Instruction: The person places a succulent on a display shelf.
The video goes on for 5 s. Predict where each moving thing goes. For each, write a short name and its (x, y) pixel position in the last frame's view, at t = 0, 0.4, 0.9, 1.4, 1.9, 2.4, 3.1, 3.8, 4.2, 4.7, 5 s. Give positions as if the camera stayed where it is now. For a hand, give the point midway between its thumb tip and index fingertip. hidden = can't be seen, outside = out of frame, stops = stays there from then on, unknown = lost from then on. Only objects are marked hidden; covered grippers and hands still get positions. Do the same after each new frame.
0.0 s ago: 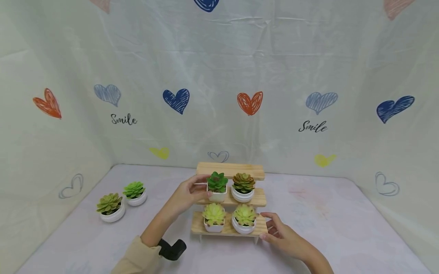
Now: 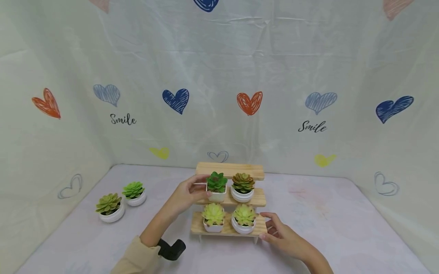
left hand: (209, 185) (208, 185) (204, 185) (183, 188) (149, 190) (116, 194) (95, 201) (103, 205) (104, 207) (107, 206) (111, 201)

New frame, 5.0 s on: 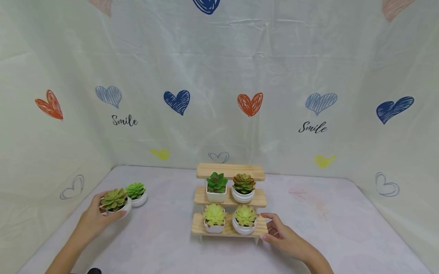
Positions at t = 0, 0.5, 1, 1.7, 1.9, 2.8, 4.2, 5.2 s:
olive green succulent in round white pot: (117, 203) (141, 187) (171, 173) (196, 162) (201, 160) (217, 159) stops
left hand: (112, 202) (138, 187) (168, 172) (194, 161) (199, 159) (214, 158) (201, 158) (150, 168)

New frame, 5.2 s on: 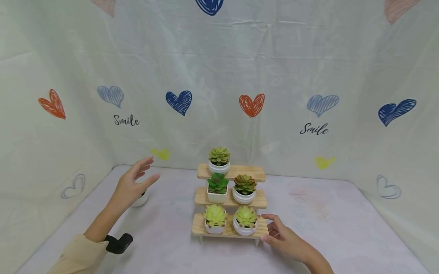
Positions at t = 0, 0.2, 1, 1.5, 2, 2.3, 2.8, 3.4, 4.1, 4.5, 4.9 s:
bright green succulent rosette: (136, 190) (136, 190) (136, 190) (136, 190) (137, 190) (136, 190) (138, 184) (155, 166) (193, 147) (222, 146) (242, 148)
round white ribbed pot: (141, 201) (141, 201) (141, 201) (141, 201) (140, 199) (140, 198) (140, 192) (158, 174) (197, 157) (225, 157) (243, 159)
left hand: (151, 168) (144, 172) (125, 186) (130, 190) (133, 193) (133, 193) (136, 186) (154, 167) (194, 149) (224, 148) (242, 151)

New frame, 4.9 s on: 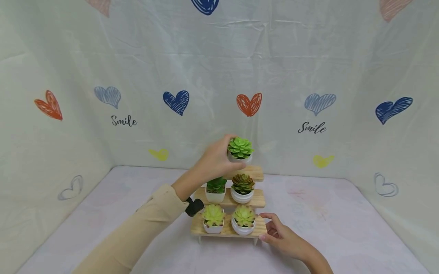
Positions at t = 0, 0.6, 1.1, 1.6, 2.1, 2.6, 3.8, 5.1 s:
bright green succulent rosette: (240, 148) (335, 202) stops
round white ribbed pot: (240, 158) (349, 263) (349, 263) (349, 263) (349, 263) (349, 263) (316, 231) (243, 165)
left hand: (240, 151) (246, 162) (243, 160) (208, 169) (188, 205) (194, 223) stops
right hand: (259, 227) (259, 226) (259, 226) (258, 227) (258, 226) (259, 225) (313, 231) (280, 161)

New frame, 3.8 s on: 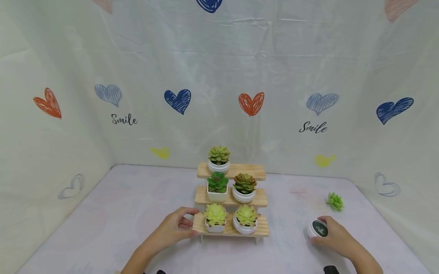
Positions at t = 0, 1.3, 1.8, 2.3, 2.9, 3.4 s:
bright green succulent rosette: (335, 202) (335, 202) (331, 199) (328, 198) (278, 152) (247, 155)
round white ribbed pot: (318, 231) (245, 164) stops
right hand: (314, 230) (282, 161) unknown

